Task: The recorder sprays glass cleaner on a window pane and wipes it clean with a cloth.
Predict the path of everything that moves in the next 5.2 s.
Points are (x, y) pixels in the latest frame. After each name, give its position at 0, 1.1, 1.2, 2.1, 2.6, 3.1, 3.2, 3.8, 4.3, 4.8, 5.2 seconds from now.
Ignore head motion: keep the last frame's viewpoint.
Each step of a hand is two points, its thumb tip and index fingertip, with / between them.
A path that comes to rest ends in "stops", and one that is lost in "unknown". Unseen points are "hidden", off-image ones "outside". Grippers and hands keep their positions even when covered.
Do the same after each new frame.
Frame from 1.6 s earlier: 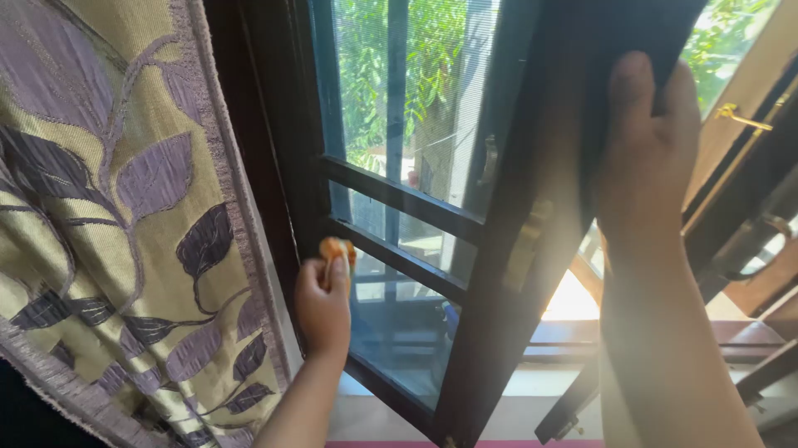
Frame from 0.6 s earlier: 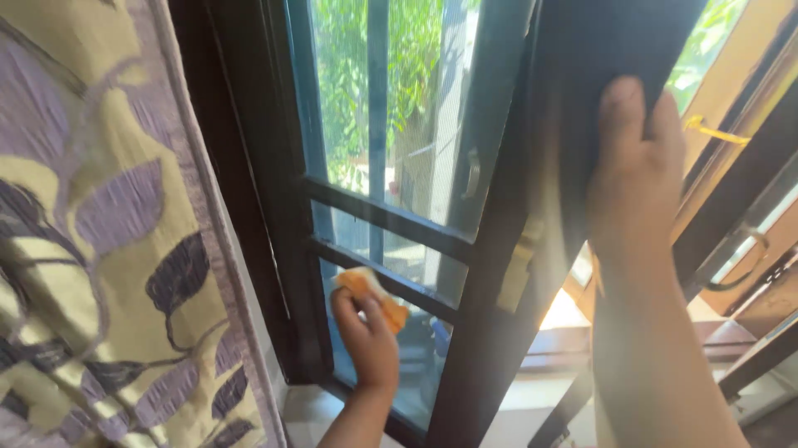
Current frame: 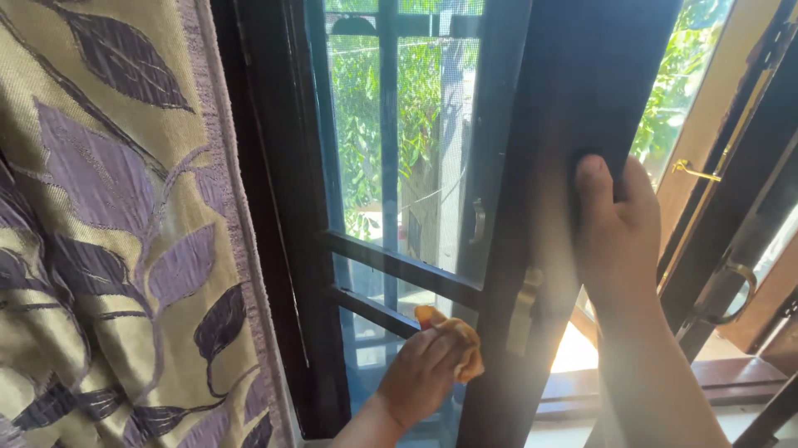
orange patterned cloth: (456, 342) (446, 329) (445, 331) (453, 329) (445, 269) (455, 272) (448, 271) (332, 239) (451, 284) (342, 243) (415, 337)
dark wooden window shutter with mesh panes: (418, 243) (423, 249) (422, 259) (417, 272) (382, 249) (384, 248) (392, 249) (395, 255) (393, 253) (409, 250) (398, 264)
left hand: (453, 364)/(468, 342) (461, 365)/(468, 340) (461, 363)/(464, 336) (464, 348)/(459, 328) (445, 294)/(438, 282) (471, 320)/(465, 291) (461, 322)/(456, 286) (366, 270)/(344, 252) (490, 340)/(465, 302) (360, 267)/(363, 258) (438, 352)/(441, 339)
right hand: (591, 161)/(580, 158) (588, 171)/(577, 163) (582, 172)/(579, 159) (591, 163)/(577, 151) (598, 148)/(635, 123) (627, 49)/(627, 26) (627, 42)/(625, 33) (618, 34)/(626, 60) (616, 41)/(627, 65) (602, 36)/(631, 45) (604, 26)/(629, 34)

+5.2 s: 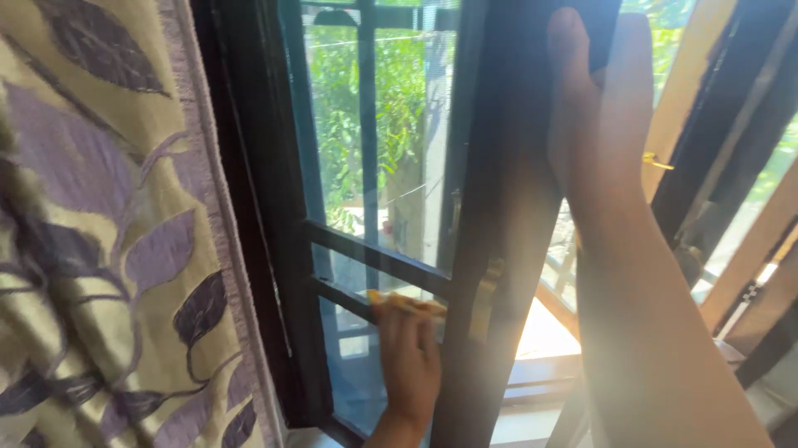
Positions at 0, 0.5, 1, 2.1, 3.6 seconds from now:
orange patterned cloth: (407, 305) (406, 288) (404, 302) hidden hidden
blue glass cleaner spray bottle: hidden hidden hidden (407, 413) (425, 316)
dark wooden window shutter with mesh panes: (393, 236) (433, 249) (422, 267) (260, 339) (360, 26)
left hand: (428, 318)/(430, 307) (423, 310)/(436, 295) (388, 284)/(396, 297) (304, 447)/(293, 426) (470, 370)/(421, 299)
right hand: (570, 29)/(594, 35) (571, 121)/(570, 124) (583, 137)/(574, 143) (406, 385)/(406, 374) (399, 197)/(438, 182)

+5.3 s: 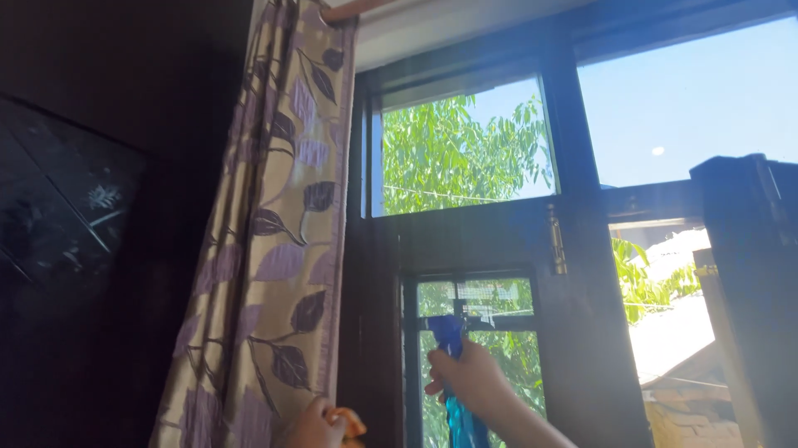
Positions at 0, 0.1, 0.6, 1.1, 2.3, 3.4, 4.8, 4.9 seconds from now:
orange patterned cloth: (348, 426) (339, 430) (372, 346) (395, 351) (362, 324) (393, 277) (438, 252) (426, 254)
blue glass cleaner spray bottle: (460, 401) (457, 403) (467, 374) (459, 350) (451, 359) (475, 329) (542, 345) (544, 363)
left hand: (341, 418)/(331, 413) (334, 423)/(325, 417) (373, 349)/(362, 354) (431, 378)/(406, 350) (401, 356)/(366, 327) (433, 293)/(408, 259) (480, 277)/(459, 235) (465, 273)/(441, 239)
right hand: (432, 353)/(436, 364) (430, 362)/(434, 372) (444, 333)/(442, 335) (440, 314)/(440, 316) (437, 310)/(435, 310) (459, 291)/(460, 292) (535, 283)/(531, 283) (533, 297)/(528, 297)

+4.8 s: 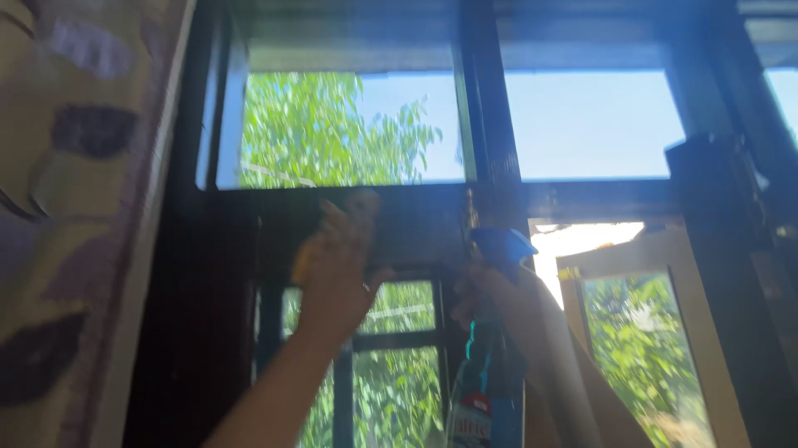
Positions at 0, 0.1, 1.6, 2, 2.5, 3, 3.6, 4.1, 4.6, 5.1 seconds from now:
orange patterned cloth: (334, 236) (315, 239) outside outside outside outside outside outside outside outside
blue glass cleaner spray bottle: (489, 367) (495, 395) outside outside outside outside outside outside outside outside
left hand: (393, 275)/(367, 211) (373, 269)/(340, 217) outside outside outside outside outside outside outside outside
right hand: (478, 274)/(469, 276) (476, 294)/(466, 296) outside outside outside outside outside outside outside outside

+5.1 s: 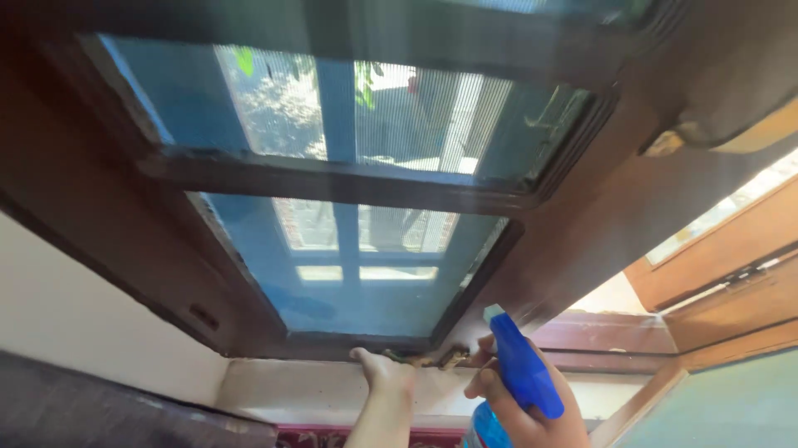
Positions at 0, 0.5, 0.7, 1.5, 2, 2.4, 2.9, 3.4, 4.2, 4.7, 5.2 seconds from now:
orange patterned cloth: (409, 360) (326, 310) (422, 304) (405, 318) (379, 304) (390, 272) (354, 323) (352, 326) (377, 331) (407, 338) (434, 324)
blue glass cleaner spray bottle: (509, 392) (504, 354) (501, 344) (460, 392) (469, 375) (474, 370) (447, 385) (460, 386) (483, 384) (477, 394) (488, 394)
left hand: (351, 350)/(383, 335) (274, 310)/(303, 310) (354, 292)/(398, 289) (347, 317)/(391, 304) (311, 294)/(345, 275) (298, 263)/(357, 256) (287, 319)/(322, 287) (303, 311)/(341, 299) (324, 316)/(357, 296) (359, 318)/(395, 313) (366, 306)/(425, 296)
right hand: (487, 380)/(490, 340) (484, 342)/(484, 303) (479, 326)/(481, 291) (447, 399)/(446, 380) (451, 382)/(451, 359) (456, 371)/(457, 353) (435, 394)/(437, 372) (446, 392)/(447, 373) (466, 383)/(475, 366) (465, 400)/(474, 385) (472, 398)/(481, 374)

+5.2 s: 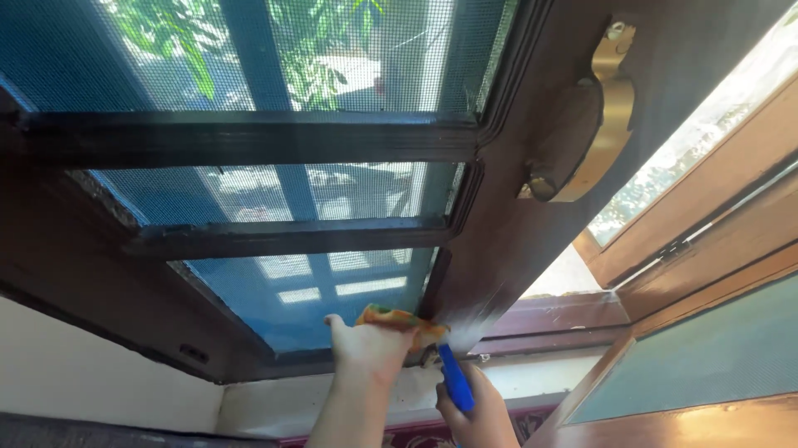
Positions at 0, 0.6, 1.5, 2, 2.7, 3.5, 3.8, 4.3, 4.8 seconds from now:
orange patterned cloth: (399, 324) (349, 320) (329, 323) (310, 361) (336, 366) (398, 352) (300, 365) (290, 362) (411, 354)
blue glass cleaner spray bottle: (456, 386) (452, 397) (470, 389) (491, 405) (491, 417) (457, 410) (423, 410) (452, 418) (518, 420)
left hand: (327, 314)/(388, 297) (269, 315)/(308, 291) (304, 320)/(316, 308) (362, 354)/(319, 352) (337, 402)/(333, 362) (384, 388)/(383, 347) (290, 402)/(297, 362) (343, 382)/(307, 357) (433, 362)/(412, 338)
right hand: (441, 392)/(449, 367) (431, 394)/(439, 364) (446, 362)/(451, 344) (472, 396)/(475, 373) (466, 392)/(470, 379) (434, 378)/(440, 364) (399, 378)/(404, 355) (427, 379)/(433, 349) (499, 400)/(501, 362)

